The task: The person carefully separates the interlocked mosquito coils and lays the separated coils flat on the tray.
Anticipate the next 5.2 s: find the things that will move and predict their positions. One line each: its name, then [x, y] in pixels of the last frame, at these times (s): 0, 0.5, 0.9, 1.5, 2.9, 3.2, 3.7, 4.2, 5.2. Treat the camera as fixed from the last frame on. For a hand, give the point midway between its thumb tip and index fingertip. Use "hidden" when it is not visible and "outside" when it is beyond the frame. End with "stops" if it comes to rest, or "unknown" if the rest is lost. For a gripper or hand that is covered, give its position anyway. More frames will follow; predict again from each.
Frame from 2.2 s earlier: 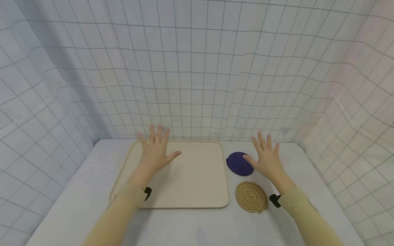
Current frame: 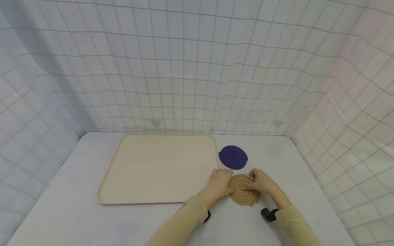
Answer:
tan mosquito coil: [244, 189] [243, 187] [233, 181] [210, 184] [203, 190] [204, 194] [202, 185] [201, 191] [202, 187]
tan mosquito coil: [244, 189] [243, 187] [233, 181] [210, 184] [203, 190] [204, 194] [202, 185] [201, 191] [202, 187]
left hand: [226, 183] [227, 181] [218, 172] [200, 170] [192, 179] stops
right hand: [239, 183] [237, 178] [232, 177] [211, 177] [205, 182] [205, 182] [206, 180] [203, 183] [203, 180]

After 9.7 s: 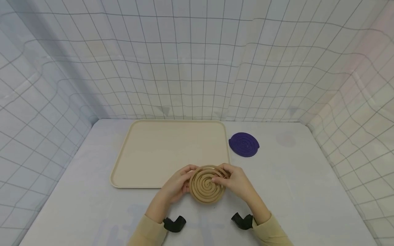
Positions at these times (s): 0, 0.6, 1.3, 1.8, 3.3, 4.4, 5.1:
tan mosquito coil: [207, 184] [207, 184] [206, 179] [206, 177] [214, 166] stops
tan mosquito coil: [206, 184] [205, 185] [203, 181] [203, 179] [189, 168] [185, 171] [186, 171]
left hand: [194, 170] [193, 172] [190, 171] [189, 171] [173, 168] [167, 168] [181, 168]
right hand: [206, 177] [209, 181] [207, 174] [208, 172] [216, 165] stops

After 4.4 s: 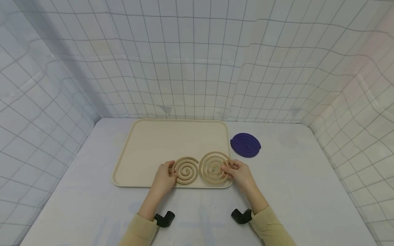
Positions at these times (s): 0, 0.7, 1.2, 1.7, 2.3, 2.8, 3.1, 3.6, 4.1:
left hand: [169, 167] [183, 167] [194, 167] [196, 168] [198, 170] [199, 170] [199, 171] [199, 170] [196, 167]

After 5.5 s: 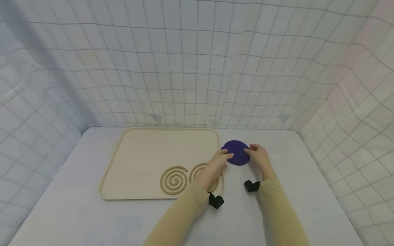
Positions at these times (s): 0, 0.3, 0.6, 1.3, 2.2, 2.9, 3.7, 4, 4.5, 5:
purple mosquito coil pair: [236, 152] [238, 155] [240, 156] [224, 158] [206, 189] [201, 188] [200, 193] [199, 197] [199, 189] [197, 186]
left hand: [223, 152] [223, 153] [222, 153] [203, 154] [185, 176] [180, 178] [180, 182] [180, 181] [178, 183] [176, 180]
right hand: [242, 147] [244, 151] [247, 153] [232, 159] [212, 193] [208, 190] [207, 187] [205, 185] [206, 182] [206, 181]

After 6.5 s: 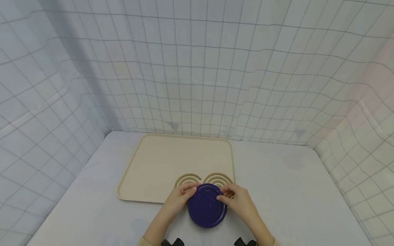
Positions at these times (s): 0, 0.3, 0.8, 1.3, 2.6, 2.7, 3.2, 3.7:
purple mosquito coil pair: [207, 205] [206, 202] [207, 205] [208, 207] [209, 214] [209, 215] [209, 219] [211, 212]
left hand: [193, 186] [192, 186] [194, 188] [194, 188] [197, 192] [197, 192] [197, 196] [194, 199]
right hand: [212, 196] [213, 194] [211, 196] [211, 197] [206, 200] [206, 200] [205, 202] [208, 198]

